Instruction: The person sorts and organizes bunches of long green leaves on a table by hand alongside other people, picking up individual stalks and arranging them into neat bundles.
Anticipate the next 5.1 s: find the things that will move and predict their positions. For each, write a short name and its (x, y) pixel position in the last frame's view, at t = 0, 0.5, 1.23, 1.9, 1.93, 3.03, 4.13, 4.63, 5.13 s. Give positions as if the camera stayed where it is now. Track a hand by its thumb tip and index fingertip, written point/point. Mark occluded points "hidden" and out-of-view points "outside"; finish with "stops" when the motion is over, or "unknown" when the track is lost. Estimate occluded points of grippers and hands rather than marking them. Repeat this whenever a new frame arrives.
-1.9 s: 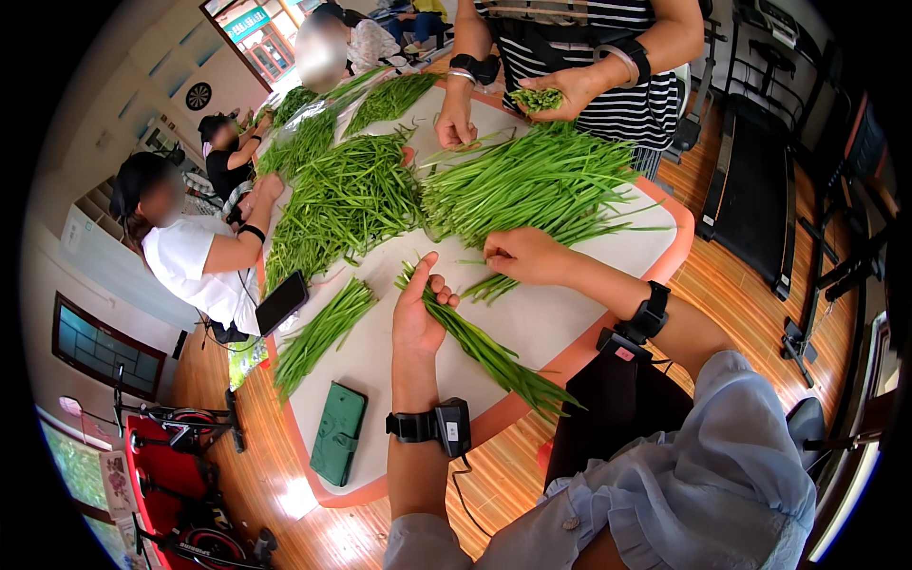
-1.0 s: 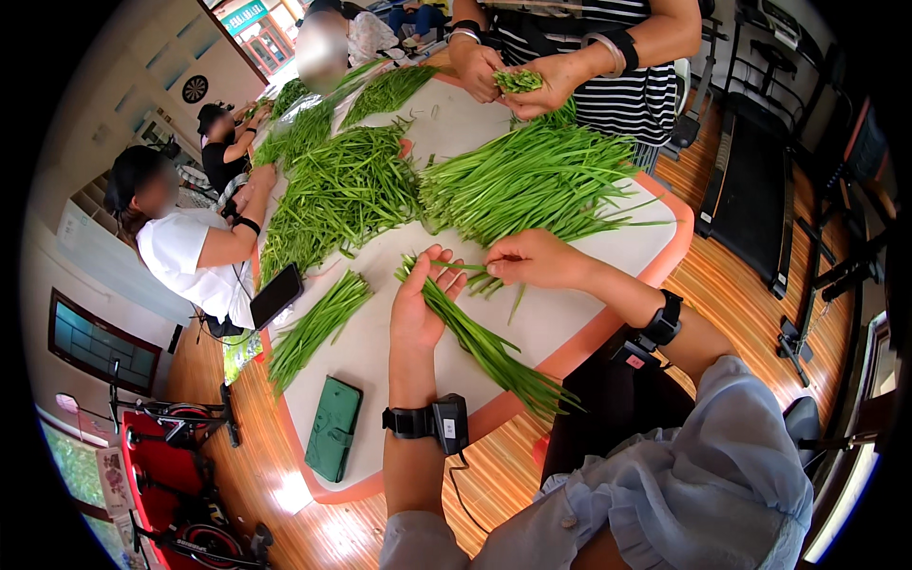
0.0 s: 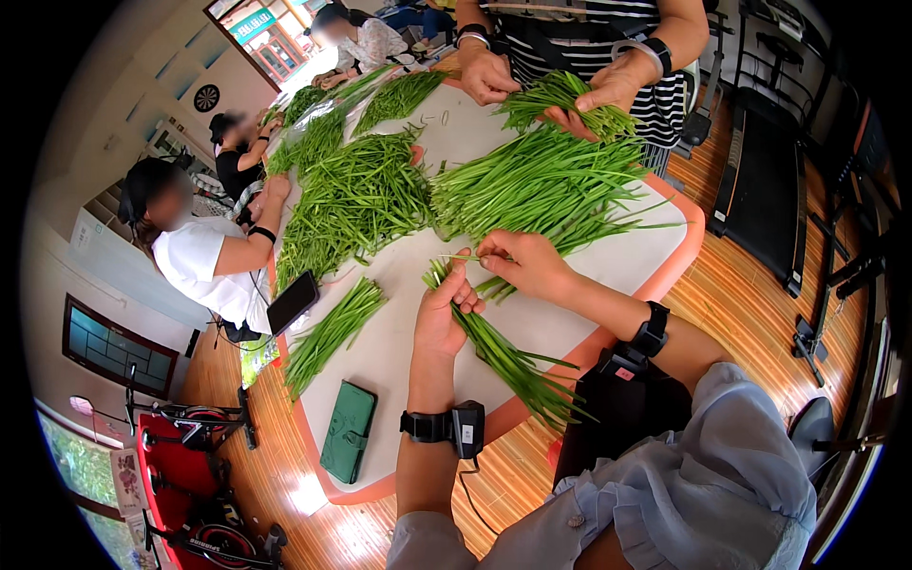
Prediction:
left hand: (455, 264)/(465, 253) (431, 261)/(446, 259) (434, 265)/(443, 255) (440, 263)/(448, 249) (440, 263)/(447, 249) (438, 262)/(452, 256) (434, 264)/(442, 256) (446, 266)/(458, 258) (431, 265)/(441, 260)
right hand: (486, 264)/(485, 255) (512, 276)/(515, 277) (502, 256)/(503, 250) (485, 278)/(485, 277) (485, 279)/(485, 278) (493, 271)/(514, 279) (511, 270)/(510, 266) (479, 267)/(481, 259) (538, 264)/(533, 259)

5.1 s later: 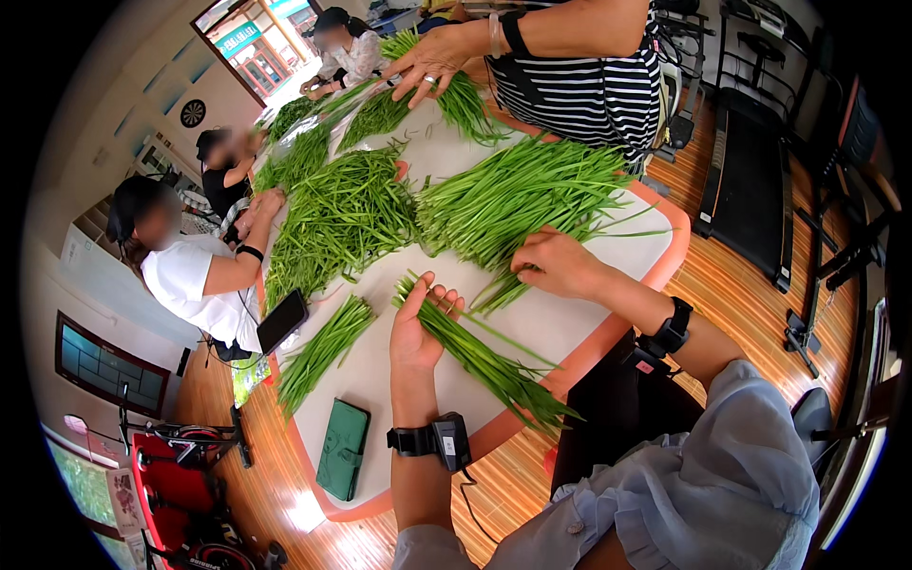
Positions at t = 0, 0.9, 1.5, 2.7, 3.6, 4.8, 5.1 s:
thick bunch of green chives: (472, 351) (474, 358) (476, 372) (301, 425) (332, 337) (321, 349) (321, 349)
left hand: (418, 282)/(427, 277) (429, 282)/(442, 272) (452, 295)/(470, 298) (299, 338)/(313, 346) (353, 298)/(339, 304) (436, 295)/(454, 292) (489, 309)/(508, 303)
right hand: (524, 277)/(519, 272) (451, 286)/(452, 281) (427, 271)/(420, 267) (537, 309)/(537, 307) (544, 314)/(547, 313) stops

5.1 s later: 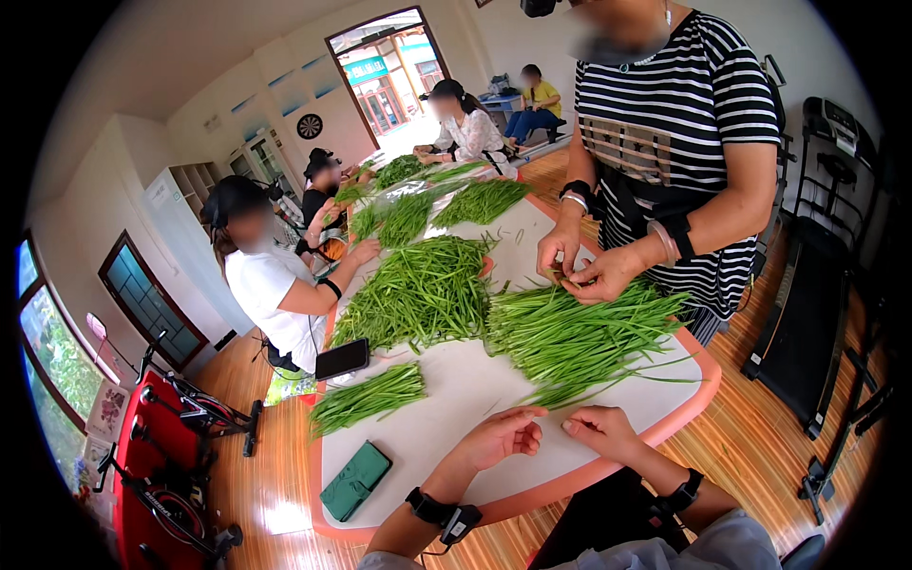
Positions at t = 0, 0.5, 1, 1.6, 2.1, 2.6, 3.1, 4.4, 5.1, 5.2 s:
left hand: (527, 412)/(545, 412) (509, 397)/(528, 393) (517, 398)/(534, 395) (518, 396)/(535, 393) (496, 389)/(509, 387) (497, 394)/(510, 392) (500, 394)/(512, 391) (483, 383)/(494, 379) (480, 379)/(493, 373) (474, 379)/(486, 375)
right hand: (570, 427)/(575, 427) (574, 409)/(569, 397) (573, 398)/(569, 389) (573, 390)/(572, 387) (560, 399)/(562, 391) (535, 404)/(537, 398) (530, 405)/(530, 402) (543, 395)/(543, 394) (506, 403)/(505, 394) (511, 422)/(506, 410)

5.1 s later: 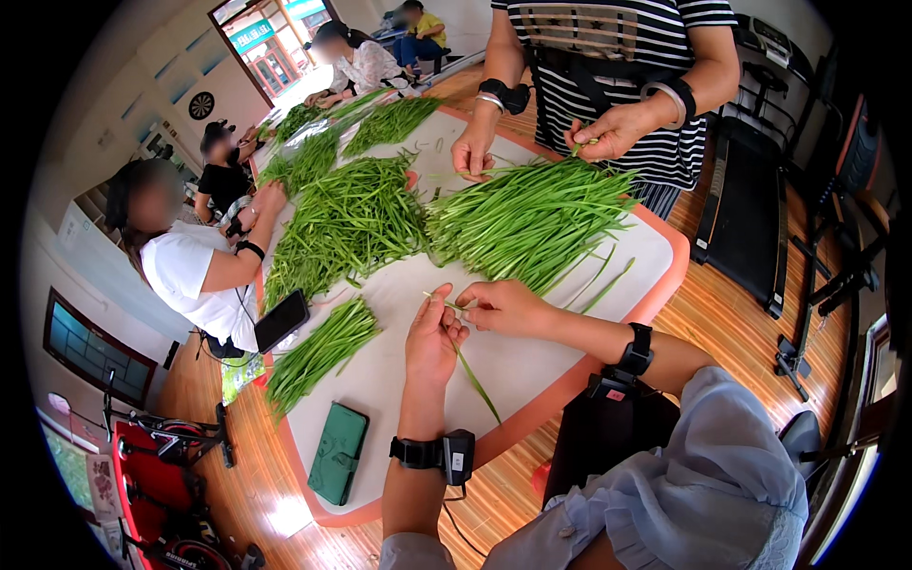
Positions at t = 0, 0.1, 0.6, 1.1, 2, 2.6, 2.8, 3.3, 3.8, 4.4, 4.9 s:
left hand: (437, 295)/(448, 285) (430, 297)/(441, 290) (427, 301)/(427, 283) (445, 301)/(451, 285) (452, 296)/(460, 286) (419, 297)/(430, 287) (432, 298)/(440, 287) (444, 298)/(452, 287) (438, 293)/(452, 288) (437, 295)/(447, 291) (454, 300)/(464, 291)
right hand: (473, 314)/(469, 306) (485, 334)/(474, 323) (530, 299)/(528, 296) (510, 294)/(509, 288) (466, 304)/(461, 300) (534, 340)/(531, 346) (544, 299)/(540, 297) (517, 299)/(514, 297) (477, 308)/(475, 301) (545, 297)/(538, 295) (517, 279)/(515, 276)

